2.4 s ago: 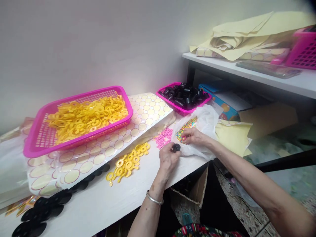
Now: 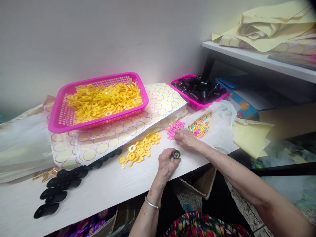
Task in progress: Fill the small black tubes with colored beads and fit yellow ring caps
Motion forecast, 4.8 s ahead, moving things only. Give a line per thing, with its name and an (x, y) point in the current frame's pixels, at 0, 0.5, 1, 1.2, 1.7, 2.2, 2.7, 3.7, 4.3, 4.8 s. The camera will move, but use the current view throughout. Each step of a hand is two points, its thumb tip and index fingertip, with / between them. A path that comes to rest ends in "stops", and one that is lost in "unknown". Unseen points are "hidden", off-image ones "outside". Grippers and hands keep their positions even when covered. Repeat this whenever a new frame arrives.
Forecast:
left hand: (178, 159)/(178, 153) (176, 159)/(176, 153) (174, 161)/(175, 154) (174, 161)/(175, 154) (175, 161)/(176, 154) (175, 160)/(176, 154) (176, 160)/(177, 155) (176, 162)/(174, 152) (165, 161)/(163, 157) (167, 162)/(167, 160)
right hand: (178, 140)/(178, 142) (183, 146)/(180, 146) (184, 154)/(183, 156) (185, 153)/(184, 155) (186, 153)/(185, 155) (186, 154)/(185, 156) (178, 155)/(176, 158) (187, 141)/(184, 140) (207, 179)/(208, 189) (196, 193)/(199, 206)

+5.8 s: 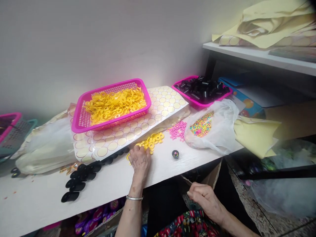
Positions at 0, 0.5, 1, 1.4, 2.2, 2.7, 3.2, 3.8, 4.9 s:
small black tube: (175, 155) (175, 155) (175, 155) (175, 155) (176, 157) (176, 159) (176, 157) (179, 162) (199, 189)
yellow ring cap: hidden (157, 155) (179, 167) (176, 153) (176, 153) (176, 156) (178, 155) (180, 159) (202, 187)
left hand: (148, 149)/(144, 152) (154, 154)/(156, 154) (177, 169)/(181, 167) (168, 155)/(168, 153) (175, 150)/(176, 152) (175, 149)/(177, 151) (175, 149)/(177, 153) (184, 163)/(183, 157) (206, 191)/(206, 190)
right hand: (190, 192)/(197, 206) (181, 175)/(177, 168) (181, 171)/(177, 168) (178, 155)/(178, 155) (177, 156)/(175, 155) (176, 162)/(176, 149) (181, 161)/(179, 147) (185, 164)/(183, 165) (199, 199)/(192, 179)

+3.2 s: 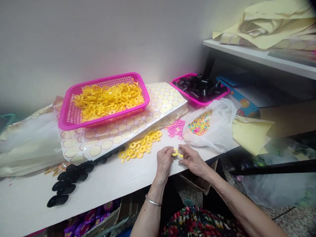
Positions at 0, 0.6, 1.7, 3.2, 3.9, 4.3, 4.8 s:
small black tube: (175, 156) (178, 161) (199, 188) hidden hidden hidden hidden
small black tube: (58, 201) (58, 201) (58, 201) hidden (175, 147) (185, 134) (187, 130)
yellow ring cap: (176, 154) (179, 158) (201, 185) hidden hidden hidden hidden
left hand: (173, 147)/(175, 151) (183, 162)/(181, 156) (206, 189)/(206, 188) unknown
right hand: (179, 160)/(177, 146) (185, 163)/(183, 164) (200, 198)/(192, 178) (202, 179)/(200, 178) (200, 130)/(198, 131) (197, 131)/(196, 132) (200, 130)/(198, 131)

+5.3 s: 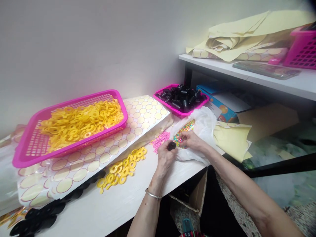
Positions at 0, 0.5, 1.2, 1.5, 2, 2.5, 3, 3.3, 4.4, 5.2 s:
small black tube: (171, 145) (176, 148) (174, 148) (173, 149) (164, 158) (149, 176) (149, 180) (151, 180) (180, 153) (145, 187)
left hand: (176, 150)/(176, 144) (181, 151)/(182, 143) (181, 151)/(182, 143) (182, 151)/(181, 144) (176, 158)/(174, 150) (163, 173)/(163, 163) (166, 175)/(163, 163) (166, 174)/(163, 164) (182, 153)/(184, 145) (165, 180)/(162, 171)
right hand: (181, 144)/(179, 143) (184, 144)/(180, 145) (183, 144)/(177, 145) (183, 145)/(179, 146) (183, 142)/(181, 141) (182, 163)/(176, 169) (182, 155)/(178, 155) (179, 142)/(178, 143) (188, 138)/(184, 137) (161, 150)/(159, 152)

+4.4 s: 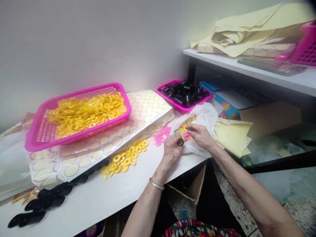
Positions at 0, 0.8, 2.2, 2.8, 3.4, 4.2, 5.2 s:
small black tube: (180, 142) (160, 165) (160, 166) (159, 166) (159, 165) (157, 170) (153, 173)
left hand: (182, 146)/(184, 138) (164, 171)/(162, 162) (165, 167)/(164, 163) (164, 168)/(163, 166) (164, 168)/(164, 162) (162, 176)/(160, 165) (157, 186)/(157, 186)
right hand: (188, 132)/(184, 131) (162, 143)/(160, 145) (161, 163)/(162, 165) (160, 165)/(159, 167) (159, 166)/(156, 166) (140, 150)/(142, 148) (158, 195)/(158, 185)

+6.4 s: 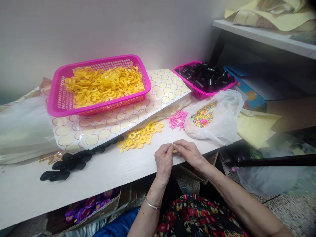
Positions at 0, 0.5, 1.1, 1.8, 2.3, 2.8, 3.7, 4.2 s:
small black tube: (175, 153) (175, 150) (175, 150) (188, 162) (199, 176) (198, 178) hidden hidden
yellow ring cap: (175, 151) (175, 150) (175, 148) (188, 159) (198, 171) (198, 173) hidden hidden
left hand: (173, 146)/(175, 146) (174, 145)/(175, 148) (173, 145)/(175, 146) (190, 162)/(190, 156) (200, 174)/(202, 171) (199, 176)/(203, 175) (90, 165)/(79, 169) (82, 162)/(72, 166)
right hand: (175, 148)/(171, 147) (175, 153)/(173, 142) (175, 151)/(172, 143) (190, 173)/(185, 149) (201, 187)/(190, 167) (198, 184)/(189, 168) unknown

